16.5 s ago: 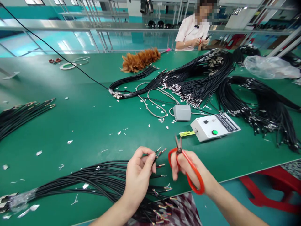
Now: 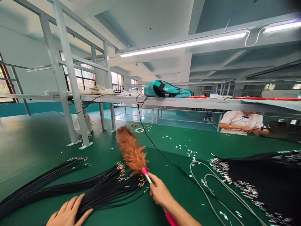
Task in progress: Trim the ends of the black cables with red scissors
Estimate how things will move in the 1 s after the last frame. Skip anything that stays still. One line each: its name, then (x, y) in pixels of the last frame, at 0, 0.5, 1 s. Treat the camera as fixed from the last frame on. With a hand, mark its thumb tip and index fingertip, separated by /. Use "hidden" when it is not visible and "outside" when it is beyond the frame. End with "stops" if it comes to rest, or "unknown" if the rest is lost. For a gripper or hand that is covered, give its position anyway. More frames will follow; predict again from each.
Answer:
brown feather duster with pink handle: (134, 156) (160, 148) (169, 160)
right hand: (151, 184)/(147, 174) (164, 171)/(165, 167) (186, 209)/(181, 192)

